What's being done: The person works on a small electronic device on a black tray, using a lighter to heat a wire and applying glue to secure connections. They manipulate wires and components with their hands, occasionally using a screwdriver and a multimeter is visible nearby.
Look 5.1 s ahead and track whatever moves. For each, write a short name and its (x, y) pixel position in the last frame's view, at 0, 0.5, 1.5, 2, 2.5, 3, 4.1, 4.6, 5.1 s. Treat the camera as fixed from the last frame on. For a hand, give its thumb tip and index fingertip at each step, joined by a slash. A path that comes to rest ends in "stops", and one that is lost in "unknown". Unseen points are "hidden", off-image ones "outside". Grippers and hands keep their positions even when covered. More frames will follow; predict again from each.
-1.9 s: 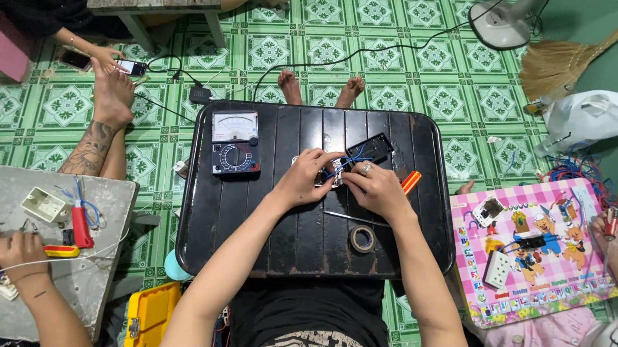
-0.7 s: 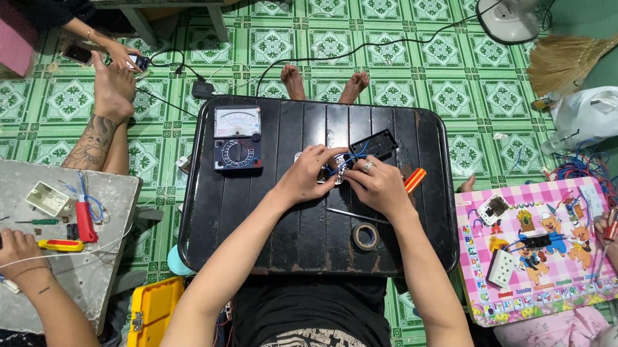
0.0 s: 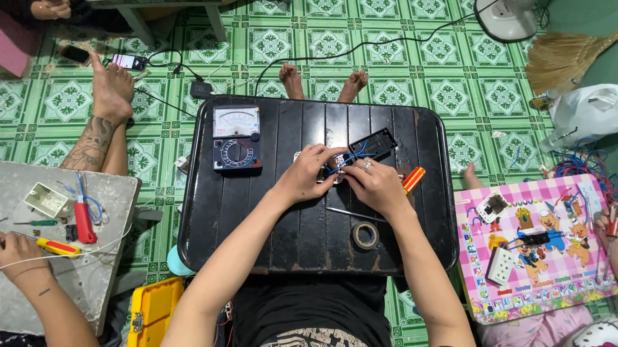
black plastic casing: (372, 147) (372, 147) (372, 147) (372, 147) (372, 147) (360, 145) (333, 136) (319, 136) (319, 136)
clear tester screwdriver with red cap: hidden hidden hidden hidden hidden (376, 165) (366, 182) (384, 186) (371, 149)
left hand: (333, 176)/(346, 149) (333, 176)/(345, 152) (333, 176)/(345, 151) (333, 177)/(345, 152) (331, 177)/(342, 153) (338, 166)/(334, 146) (334, 185)/(329, 167) (329, 184)/(324, 170) (329, 184)/(322, 172)
right hand: (345, 171)/(346, 171) (345, 171)/(347, 172) (347, 172)/(345, 172) (350, 175)/(345, 173) (347, 175)/(344, 173) (378, 160)/(373, 152) (349, 184)/(355, 167) (388, 177)/(376, 166) (347, 162)/(347, 157)

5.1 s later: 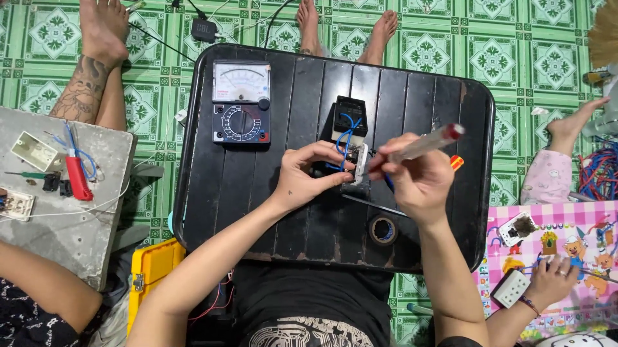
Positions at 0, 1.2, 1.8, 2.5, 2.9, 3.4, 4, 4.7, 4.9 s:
clear tester screwdriver with red cap: (417, 147) (375, 163) stops
right hand: (384, 161)/(382, 152) (355, 165)/(351, 151) (357, 168)/(349, 152) (356, 168)/(390, 129) (353, 168)/(379, 148) (364, 166)/(380, 147) (365, 164)/(381, 144) (364, 167)/(380, 157) (362, 169)/(378, 157)

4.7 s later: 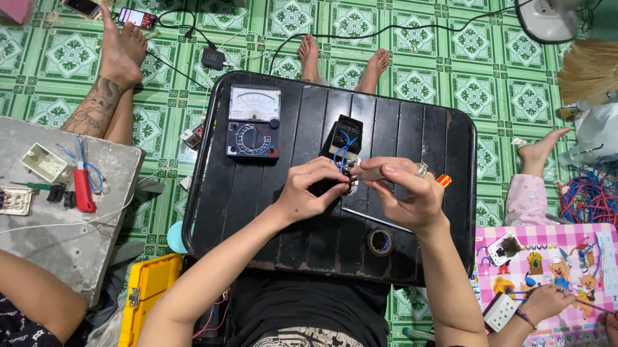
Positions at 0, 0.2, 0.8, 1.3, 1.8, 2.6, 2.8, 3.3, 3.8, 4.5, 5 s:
clear tester screwdriver with red cap: (372, 173) (371, 172) (365, 174) (364, 173) (378, 167) (390, 185) (373, 169) (371, 176) (369, 185) (367, 182) (369, 178)
left hand: (348, 183)/(348, 181) (347, 184)/(346, 182) (348, 184)/(347, 182) (347, 183)/(347, 182) (348, 183)/(349, 178) (343, 179)/(346, 181) (345, 176)/(346, 177) (339, 161)/(340, 160) (340, 179)/(340, 172) (344, 189)/(351, 172) (344, 184)/(352, 170)
right hand: (364, 177)/(379, 166) (362, 178)/(377, 166) (354, 176)/(367, 167) (358, 176)/(368, 165) (372, 165)/(391, 151) (378, 177)/(382, 133) (351, 202)/(356, 151) (353, 198)/(353, 159) (349, 211)/(349, 169) (350, 208)/(349, 167) (359, 206)/(356, 164)

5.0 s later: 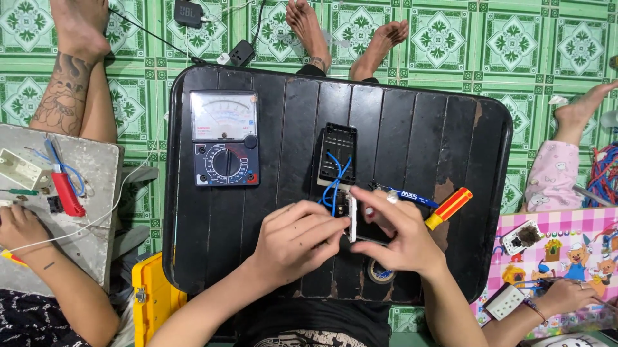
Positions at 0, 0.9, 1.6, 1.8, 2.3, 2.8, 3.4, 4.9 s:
white socket with blue wires: (349, 214) (353, 238) (348, 230) (347, 226) (351, 220) (354, 224) (349, 224) (346, 234)
clear tester screwdriver with red cap: (370, 212) (397, 267) (366, 263) (363, 262) (362, 259) (362, 264) (356, 271) (397, 276)
left hand: (335, 232)/(345, 222) (342, 241)/(345, 244) (338, 243)/(339, 243) (333, 242)/(336, 246) (337, 236)/(337, 235) (336, 235)/(340, 236) (338, 247)/(338, 238) (340, 246)/(339, 246)
right hand: (355, 248)/(354, 192) (395, 270)/(418, 253) (345, 258)/(344, 238) (348, 250)/(347, 235) (355, 240)/(350, 235) (356, 237)/(351, 239) (361, 250)/(346, 234) (379, 281)/(384, 237)

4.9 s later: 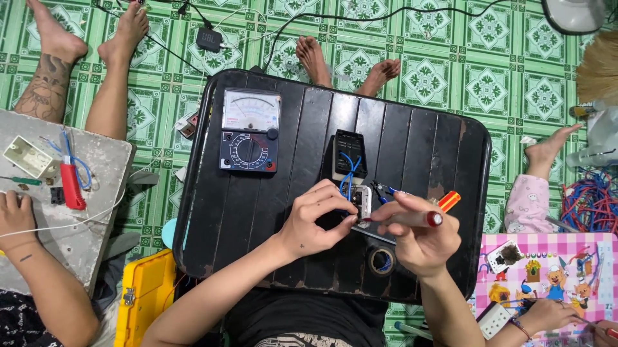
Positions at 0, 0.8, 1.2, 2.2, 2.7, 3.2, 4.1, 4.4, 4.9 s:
clear tester screwdriver with red cap: (406, 220) (397, 210) (389, 213) (378, 217) (374, 217) (377, 216) (374, 220) (385, 219) (386, 218)
right hand: (391, 225)/(395, 190) (381, 214)/(401, 184) (381, 220)/(412, 208) (377, 218)/(374, 216) (374, 220)/(369, 213) (380, 217)/(379, 207) (382, 219)/(376, 216) (390, 217)/(393, 211) (389, 217)/(394, 211)

